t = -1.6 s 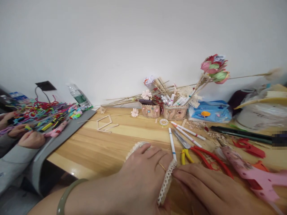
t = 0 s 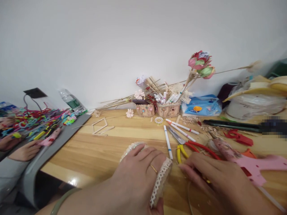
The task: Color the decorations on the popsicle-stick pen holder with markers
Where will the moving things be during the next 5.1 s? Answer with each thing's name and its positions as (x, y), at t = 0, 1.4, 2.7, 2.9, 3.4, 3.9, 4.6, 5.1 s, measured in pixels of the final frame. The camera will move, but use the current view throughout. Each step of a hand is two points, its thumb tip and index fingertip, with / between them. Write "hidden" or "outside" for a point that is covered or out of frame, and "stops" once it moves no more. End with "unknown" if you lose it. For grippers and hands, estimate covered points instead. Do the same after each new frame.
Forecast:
popsicle-stick pen holder with lace trim: (147, 172) (164, 137) (167, 114) (165, 113) (171, 119) (170, 120) (167, 114) (180, 115)
left hand: (158, 195)/(170, 161) (156, 161)/(139, 116) (179, 131)/(144, 109) (169, 125)/(147, 108) (164, 128)/(159, 112) (174, 135)/(162, 111) (171, 134)/(144, 114) unknown

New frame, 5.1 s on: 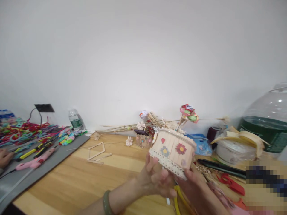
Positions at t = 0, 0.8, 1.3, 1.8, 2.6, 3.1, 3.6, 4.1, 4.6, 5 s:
popsicle-stick pen holder with lace trim: (173, 152) (173, 155) (164, 149) (173, 138) (171, 128) (159, 129) (162, 133) stops
right hand: (185, 165)/(167, 150) (178, 160)/(190, 137) (174, 170)/(174, 164) unknown

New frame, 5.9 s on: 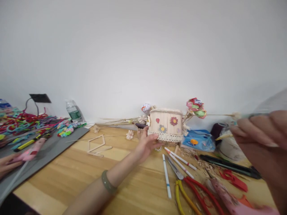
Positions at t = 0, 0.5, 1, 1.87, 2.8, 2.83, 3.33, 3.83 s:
popsicle-stick pen holder with lace trim: (166, 125) (167, 126) (166, 129) (163, 126) (168, 127) (168, 129) (143, 163) (143, 164)
white marker with blue band: (166, 176) (166, 176) (166, 176) (166, 176) (166, 176) (166, 176) (166, 176) (165, 165)
left hand: (159, 135)/(154, 126) (148, 128)/(166, 128) (167, 141)/(153, 125) (164, 139)/(152, 126) (160, 140)/(156, 128) (158, 141)/(155, 129) (134, 183)/(135, 149) (133, 162)/(141, 159)

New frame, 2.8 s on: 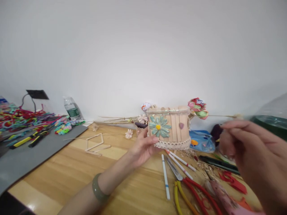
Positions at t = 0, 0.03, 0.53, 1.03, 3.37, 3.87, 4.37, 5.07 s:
popsicle-stick pen holder with lace trim: (169, 128) (168, 130) (142, 163) (142, 166) (151, 190) stops
white marker with blue band: (165, 177) (165, 177) (165, 177) (164, 165) hidden hidden (201, 198) (179, 168)
left hand: (160, 141)/(156, 128) (159, 143)/(155, 129) (132, 184)/(133, 149) (131, 163)/(140, 160) (144, 185)/(144, 178) stops

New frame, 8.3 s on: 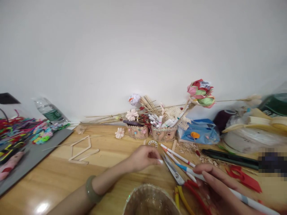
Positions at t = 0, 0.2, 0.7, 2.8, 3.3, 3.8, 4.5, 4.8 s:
white marker with blue band: hidden (230, 197) outside hidden (192, 131) (170, 114) hidden hidden
small white marker cap: (160, 162) (163, 162) (165, 165) outside hidden hidden hidden hidden
white marker with pink and yellow bands: hidden hidden hidden hidden (158, 121) (159, 121) (154, 112) (153, 107)
left hand: (163, 165)/(161, 163) (167, 167)/(164, 161) (171, 169)/(174, 161) unknown

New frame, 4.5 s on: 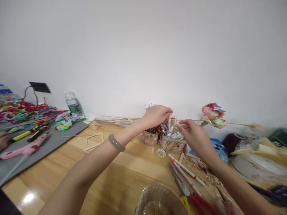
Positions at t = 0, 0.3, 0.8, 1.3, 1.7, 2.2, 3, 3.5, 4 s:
white marker with pink and yellow bands: (170, 123) (177, 119) outside outside outside hidden hidden hidden hidden
left hand: (170, 113)/(173, 115) (165, 103)/(167, 103) (191, 199)/(194, 196) outside outside/(219, 209) outside outside outside outside
right hand: (178, 125)/(179, 124) (191, 134)/(191, 124) (216, 204)/(211, 201) outside outside outside outside unknown

